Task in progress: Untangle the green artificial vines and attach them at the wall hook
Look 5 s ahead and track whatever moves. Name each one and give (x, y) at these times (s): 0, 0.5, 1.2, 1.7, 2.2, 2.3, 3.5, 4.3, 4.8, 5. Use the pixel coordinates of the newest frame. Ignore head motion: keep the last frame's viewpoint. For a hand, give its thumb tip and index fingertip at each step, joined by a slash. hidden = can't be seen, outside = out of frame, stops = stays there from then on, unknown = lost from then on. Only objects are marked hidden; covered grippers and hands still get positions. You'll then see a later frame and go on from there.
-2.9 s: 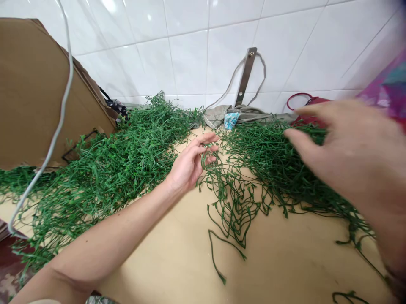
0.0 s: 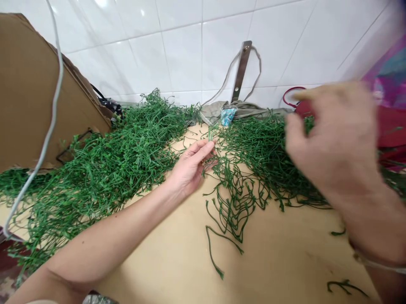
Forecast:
small tangle of green artificial vines: (212, 148) (209, 148) (210, 148) (197, 153) (197, 147) (202, 142) (223, 158) (221, 154) (224, 164) (219, 167)
left hand: (216, 142)/(211, 144) (214, 140)/(209, 148) (209, 142)/(215, 146) (192, 135)/(197, 135) (192, 132)/(199, 127) (199, 132)/(205, 126) (222, 160)/(218, 160) (218, 155)/(216, 157) (225, 162)/(220, 165) (225, 158)/(219, 165)
right hand: (271, 125)/(264, 117) (228, 157)/(222, 166) (222, 171)/(211, 179) (238, 147)/(224, 150) unknown

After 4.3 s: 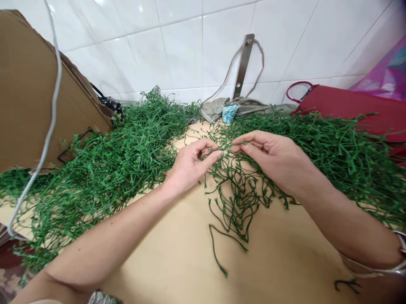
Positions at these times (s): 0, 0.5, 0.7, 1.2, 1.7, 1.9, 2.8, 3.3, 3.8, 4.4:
small tangle of green artificial vines: (223, 152) (226, 162) (222, 165) (214, 172) (218, 159) (222, 158) (226, 159) (204, 167) (220, 157) (222, 155)
left hand: (221, 153)/(218, 155) (228, 160)/(223, 163) (227, 155)/(222, 163) (230, 160)/(221, 168) (223, 148)/(219, 152) (226, 150)/(223, 153) (232, 156)/(223, 164) (218, 143)/(210, 157) (224, 147)/(233, 154) (222, 146)/(223, 154)
right hand: (237, 145)/(232, 146) (225, 159)/(229, 162) (224, 164)/(227, 164) (258, 144)/(256, 146) unknown

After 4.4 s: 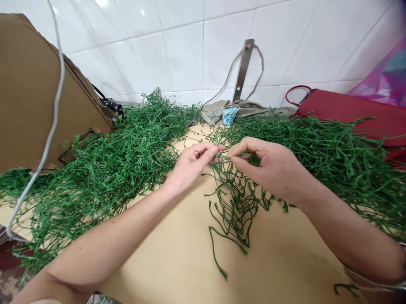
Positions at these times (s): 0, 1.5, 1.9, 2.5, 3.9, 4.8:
small tangle of green artificial vines: (221, 157) (209, 154) (217, 150) (219, 159) (224, 154) (221, 162)
left hand: (222, 149)/(222, 156) (209, 145)/(204, 151) (225, 154)/(217, 147) (219, 152)/(215, 151) (225, 154)/(218, 155) (224, 156)/(222, 160)
right hand: (234, 158)/(232, 163) (234, 180)/(223, 188) unknown

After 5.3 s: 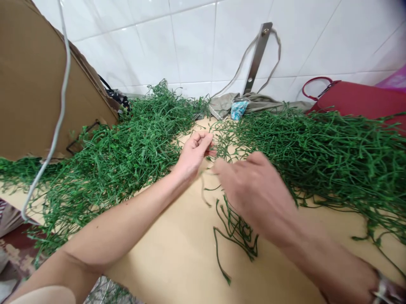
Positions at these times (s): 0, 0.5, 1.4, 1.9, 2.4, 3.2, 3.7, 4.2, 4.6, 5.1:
small tangle of green artificial vines: (212, 148) (200, 137) (221, 125) (219, 121) (234, 146) (226, 137) hidden hidden hidden hidden
loose bunch of dark green artificial vines: (239, 226) (239, 226) (239, 226) (239, 226) (239, 226) (239, 226) (239, 226) (232, 179) (278, 63) (263, 76)
left hand: (211, 134)/(209, 140) (201, 127)/(198, 129) (229, 128)/(224, 127) (229, 123)/(223, 117) (239, 149)/(232, 148) (232, 137)/(219, 149) unknown
right hand: (230, 173)/(222, 184) (329, 109)/(308, 123) (276, 112)/(269, 114) (254, 127)/(247, 128) (250, 160)/(238, 159) (216, 191)/(206, 192) (366, 102)/(368, 92) (244, 177)/(242, 187) (263, 74)/(270, 90) (290, 73)/(280, 82)

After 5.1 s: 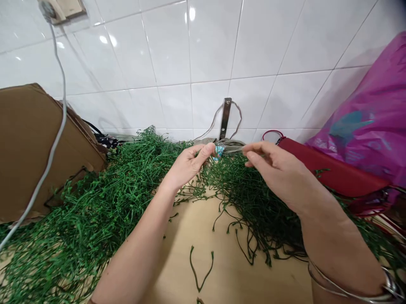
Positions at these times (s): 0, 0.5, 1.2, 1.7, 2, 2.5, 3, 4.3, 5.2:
loose bunch of dark green artificial vines: (217, 173) (225, 176) (222, 182) (220, 181) (222, 182) (223, 182) (227, 179) (227, 177) (225, 180)
left hand: (216, 143)/(215, 160) (227, 161)/(225, 153) (227, 164)/(223, 171) (223, 165)/(219, 163) (219, 162)/(221, 161) (220, 164)/(222, 162) (226, 163)/(224, 162) (224, 159)/(223, 162) (229, 162)/(227, 165)
right hand: (241, 156)/(237, 155) (230, 157)/(231, 161) (233, 161)/(233, 172) (228, 162)/(225, 166) (228, 163)/(229, 169) (229, 162)/(225, 160) (229, 159)/(229, 158) (233, 160)/(231, 162) (248, 152)/(243, 156)

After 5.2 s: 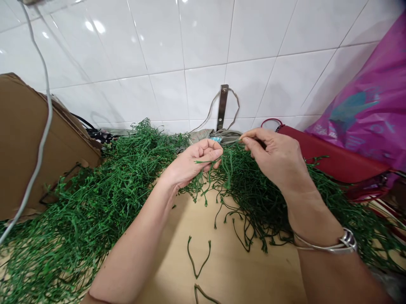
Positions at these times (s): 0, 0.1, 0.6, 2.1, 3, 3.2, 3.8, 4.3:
loose bunch of dark green artificial vines: (220, 171) (226, 170) (214, 167) (227, 167) (224, 160) (223, 160) (238, 166) (227, 158)
left hand: (225, 151)/(222, 155) (227, 152)/(225, 156) (222, 146)/(220, 151) (224, 147)/(225, 151) (230, 153)/(222, 148) (221, 149)/(218, 148) (233, 147)/(231, 152) (232, 148)/(223, 149)
right hand: (245, 141)/(240, 145) (251, 139)/(246, 143) (294, 137)/(284, 140) (281, 144)/(281, 144) (228, 148)/(232, 152) (227, 148)/(233, 147) (292, 141)/(288, 147) (229, 149)/(228, 156)

